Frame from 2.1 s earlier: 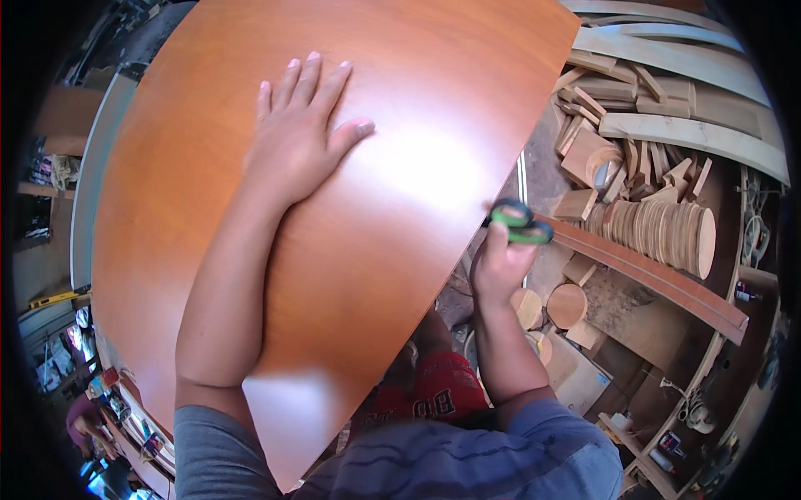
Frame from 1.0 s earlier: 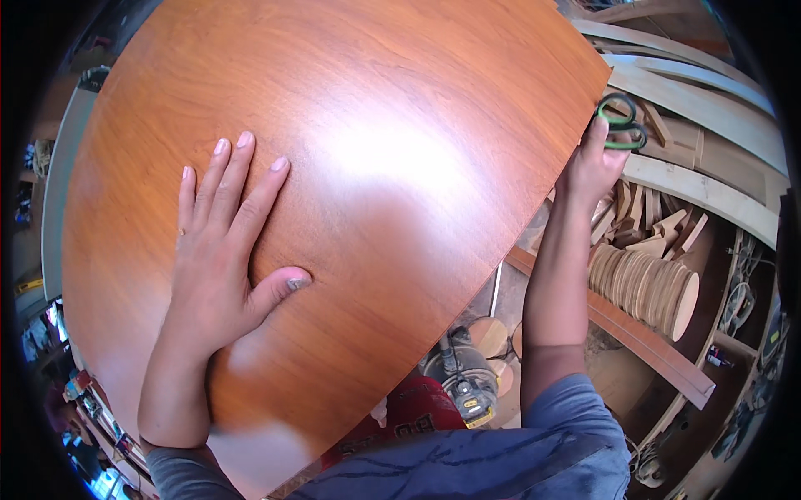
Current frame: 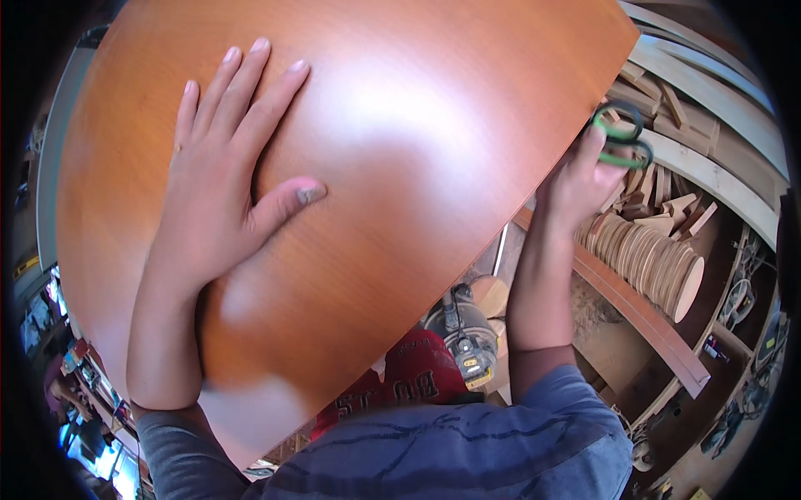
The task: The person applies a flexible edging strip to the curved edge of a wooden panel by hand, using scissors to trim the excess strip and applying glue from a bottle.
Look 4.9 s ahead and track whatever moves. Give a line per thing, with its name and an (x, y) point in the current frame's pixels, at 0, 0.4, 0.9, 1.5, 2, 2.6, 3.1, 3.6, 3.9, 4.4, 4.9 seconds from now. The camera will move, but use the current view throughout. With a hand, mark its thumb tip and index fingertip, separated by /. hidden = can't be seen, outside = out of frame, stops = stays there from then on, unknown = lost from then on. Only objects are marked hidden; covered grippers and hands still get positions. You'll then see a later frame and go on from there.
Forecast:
green and black scissors: (613, 135) (502, 276) (442, 330) (426, 352) (456, 323) (462, 326) (454, 323) (421, 347) (438, 334) (490, 283) (475, 296)
left hand: (325, 182)/(294, 68) (322, 169)/(299, 61) (344, 142)/(312, 43) unknown
right hand: (596, 122)/(605, 125) (482, 257)/(500, 249) (422, 322)/(434, 311) (407, 345)/(420, 335) (433, 316)/(448, 308) (440, 316)/(465, 306) (432, 311)/(447, 299) (401, 339)/(423, 325) (411, 321)/(426, 311) (465, 273)/(482, 255) (462, 295)/(480, 266)

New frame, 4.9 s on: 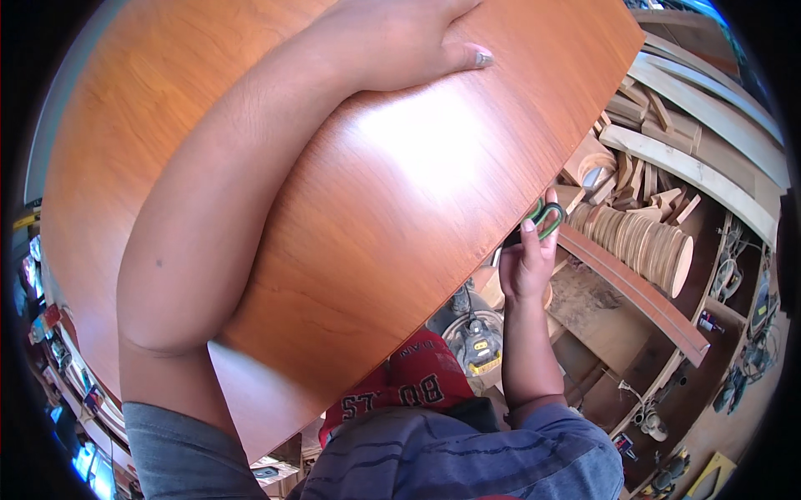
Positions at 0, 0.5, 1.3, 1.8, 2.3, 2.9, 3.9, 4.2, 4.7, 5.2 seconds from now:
green and black scissors: (538, 221) (547, 220) (556, 221) (563, 225) (569, 226) (537, 192) (206, 456) (201, 437) stops
glass bottle of amber glue: hidden hidden hidden hidden hidden (89, 383) (89, 383) (86, 380) (87, 364) (116, 414)
left hand: (491, 60)/outside (490, 57)/outside (488, 53)/outside (488, 52)/outside (491, 47)/outside (482, 102)/(464, 34) (128, 431)/(117, 431) (97, 398)/(92, 404) (94, 384)/(87, 384) (126, 435)/(116, 436)
right hand: (528, 218)/(539, 195) (550, 210)/(539, 222) (534, 214)/(543, 177) (539, 220)/(548, 182) (545, 226)/(548, 185) (533, 180)/(532, 154) (185, 475)/(170, 444) (187, 443)/(178, 426) (198, 453)/(177, 438) (222, 469)/(211, 467)

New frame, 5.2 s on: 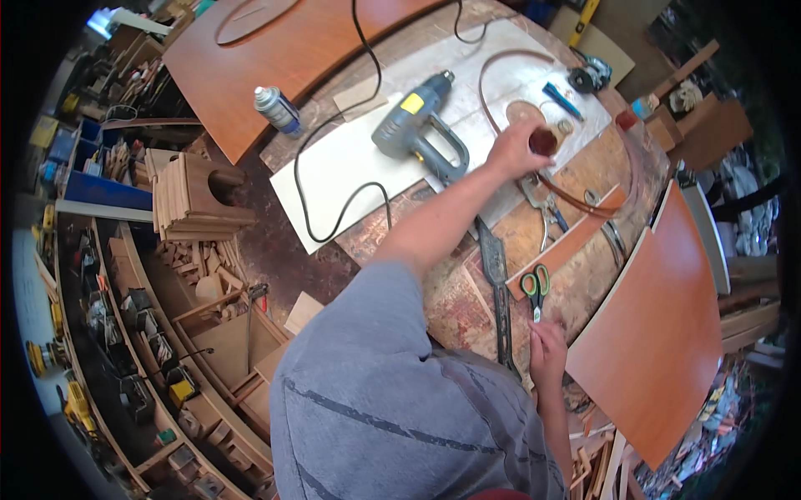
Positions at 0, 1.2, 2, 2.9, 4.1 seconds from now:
glass bottle of amber glue: (546, 140) (512, 257) (537, 267) (559, 255) (567, 254)
left hand: (550, 160)/(541, 124) (482, 271)/(530, 235) (519, 276)/(580, 256) (541, 262)/(610, 246) (544, 269)/(594, 232)
right hand: (532, 333)/(536, 320) (516, 330)/(562, 289) (566, 340)/(596, 329) (582, 345)/(606, 338) (592, 337)/(623, 327)

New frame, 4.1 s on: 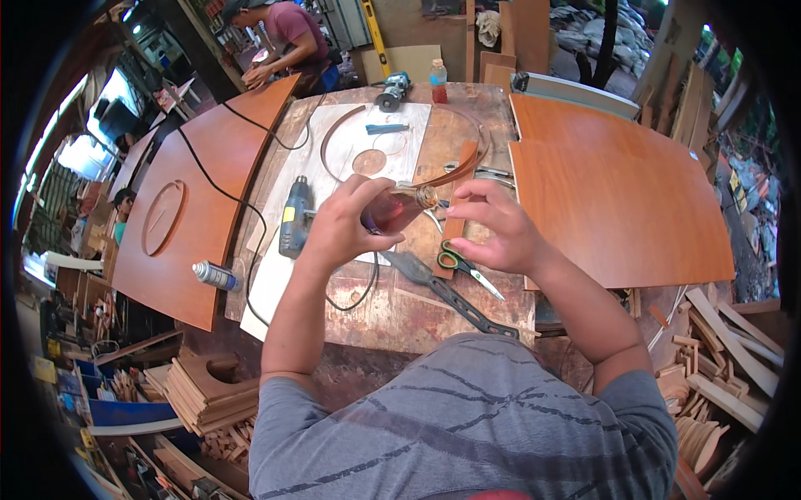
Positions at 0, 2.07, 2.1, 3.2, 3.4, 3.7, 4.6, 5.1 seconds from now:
glass bottle of amber glue: (393, 210) (629, 210) (629, 210) hidden hidden hidden hidden hidden
left hand: (394, 231)/(391, 183) (672, 287)/(670, 292) (672, 287)/(670, 292) (674, 281)/(671, 283) (677, 280)/(672, 282) (675, 279)/(669, 280) (665, 278)/(663, 282) (664, 278)/(662, 281)
right hand: (461, 237)/(454, 207) (691, 328)/(695, 308) (692, 329)/(696, 309) (689, 274)/(683, 274) (688, 272)/(683, 275) stops

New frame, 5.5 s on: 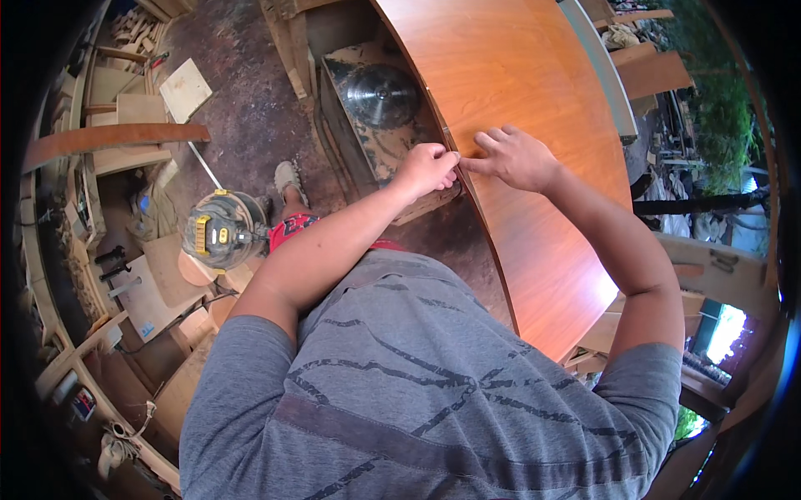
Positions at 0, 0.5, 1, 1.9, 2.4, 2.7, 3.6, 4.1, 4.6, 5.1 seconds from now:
brown edging strip: (456, 160) (459, 166) (460, 163) (454, 157) (452, 168) (452, 167) (454, 167) (455, 166) (457, 167) (449, 142)
left hand: (456, 152)/(454, 163) (457, 151)/(453, 163) (457, 151)/(452, 161) (447, 148)/(443, 159) (446, 155)/(443, 166) (447, 154)/(443, 163) (450, 155)/(446, 165) (451, 154)/(447, 164) (455, 159)/(446, 168) (388, 131)/(375, 142)
right hand: (492, 162)/(464, 160) (508, 197)/(480, 194) (510, 212)/(487, 205) (486, 195)/(466, 177) (484, 196)/(463, 178) (493, 187)/(464, 181) (491, 188)/(468, 176) (505, 200)/(479, 199) (521, 219)/(497, 219) (500, 146)/(514, 108)

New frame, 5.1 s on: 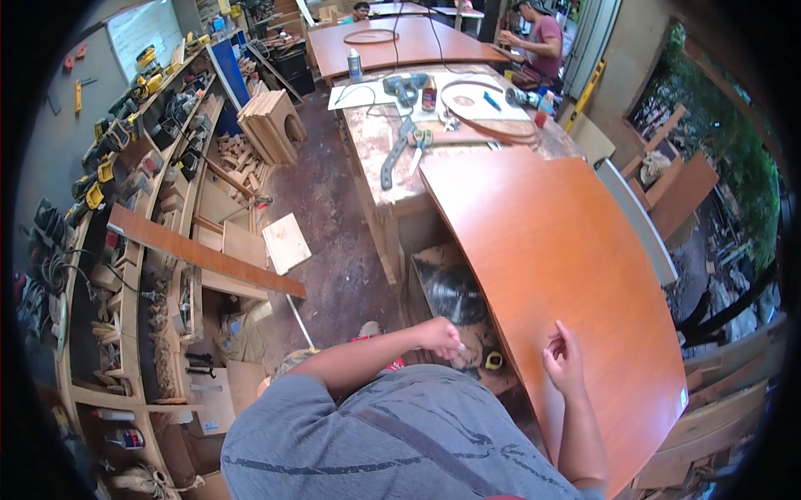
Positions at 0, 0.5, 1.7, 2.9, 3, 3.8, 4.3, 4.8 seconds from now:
glass bottle of amber glue: (429, 95) (429, 95) (412, 114) (394, 71) (394, 73) (388, 77) stops
left hand: (464, 340)/(454, 347) (374, 137)/(383, 140) (395, 111)/(402, 114) (380, 71)/(384, 55) (379, 72)/(383, 56) (372, 76)/(376, 67) stops
right hand: (547, 350)/(557, 320) (433, 143)/(440, 118) (407, 97)/(436, 91) (410, 85)/(433, 78) (409, 84)/(431, 77) (392, 65)/(414, 57) (393, 57)/(410, 53) (391, 66)/(410, 57)

